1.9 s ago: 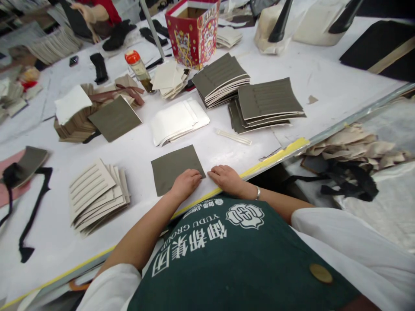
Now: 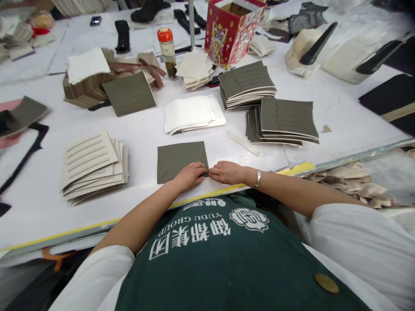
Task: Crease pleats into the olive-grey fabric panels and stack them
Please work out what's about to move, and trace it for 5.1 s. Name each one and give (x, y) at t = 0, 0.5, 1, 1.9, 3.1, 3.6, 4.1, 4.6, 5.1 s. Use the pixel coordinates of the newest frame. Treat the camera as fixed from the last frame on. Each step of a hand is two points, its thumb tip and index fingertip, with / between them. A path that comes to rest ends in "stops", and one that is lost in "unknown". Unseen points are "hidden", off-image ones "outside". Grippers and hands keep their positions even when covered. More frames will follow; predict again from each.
olive-grey fabric panel: (182, 162) (182, 163) (180, 165) (181, 166) (182, 164) (182, 166) (179, 168) (175, 167) (172, 166)
left hand: (204, 177)/(208, 174) (206, 178)/(207, 174) (207, 172)/(207, 174) (209, 174)/(209, 173) (210, 176)/(212, 173) (190, 186)/(198, 177) (179, 198)/(183, 188) (165, 198)/(167, 187) (167, 197)/(172, 188)
right hand: (214, 178)/(213, 177) (208, 173)/(209, 173) (210, 170)/(210, 170) (217, 174)/(211, 170) (215, 172)/(209, 167) (215, 180)/(208, 173) (207, 185)/(200, 179) (196, 183)/(188, 180) (190, 184)/(181, 181)

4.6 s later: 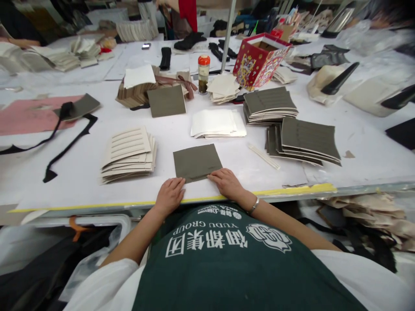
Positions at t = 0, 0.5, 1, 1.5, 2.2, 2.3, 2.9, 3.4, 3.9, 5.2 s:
left hand: (185, 190)/(188, 181) (187, 189)/(192, 182) (180, 188)/(187, 181) (193, 179)/(193, 178) (197, 180)/(193, 177) (198, 180)/(196, 178) (202, 178)/(198, 171) (203, 180)/(197, 174) (202, 180)/(200, 169) (192, 162)/(193, 158)
right hand: (215, 182)/(207, 178) (208, 182)/(200, 178) (205, 180)/(197, 177) (213, 180)/(212, 180) (208, 179)/(209, 178) (206, 178)/(206, 179) (208, 174)/(205, 170) (206, 173)/(207, 174) (205, 176)/(201, 170) (204, 163)/(204, 159)

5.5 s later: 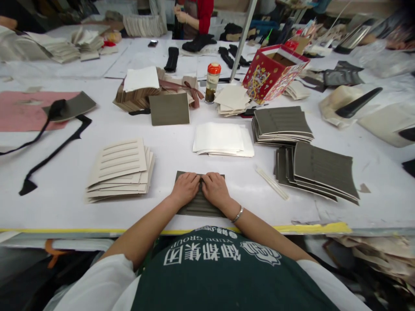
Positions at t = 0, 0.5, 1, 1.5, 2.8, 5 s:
flat white creasing stick: (272, 182) (272, 182) (272, 182) (272, 182) (268, 181) (249, 178)
left hand: (198, 183)/(200, 179) (191, 185)/(191, 174) (190, 184)/(190, 172) (189, 187)/(188, 174) (205, 183)/(202, 170) (219, 197)/(218, 185)
right hand: (203, 183)/(202, 180) (227, 183)/(218, 177) (228, 198)/(219, 186) (228, 182)/(222, 173) (268, 178)/(266, 171) (237, 178)/(235, 180)

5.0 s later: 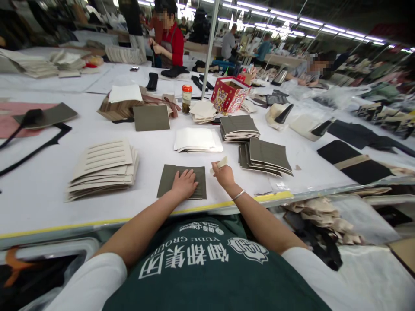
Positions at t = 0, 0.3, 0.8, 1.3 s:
flat white creasing stick: (220, 165) (221, 162) (223, 166) (176, 157)
left hand: (197, 182)/(197, 174) (204, 178)/(201, 171) (184, 204)/(194, 199) (184, 194)/(179, 178)
right hand: (210, 163)/(209, 168) (212, 165)/(213, 170) (213, 167)/(211, 166) (174, 162)/(173, 166)

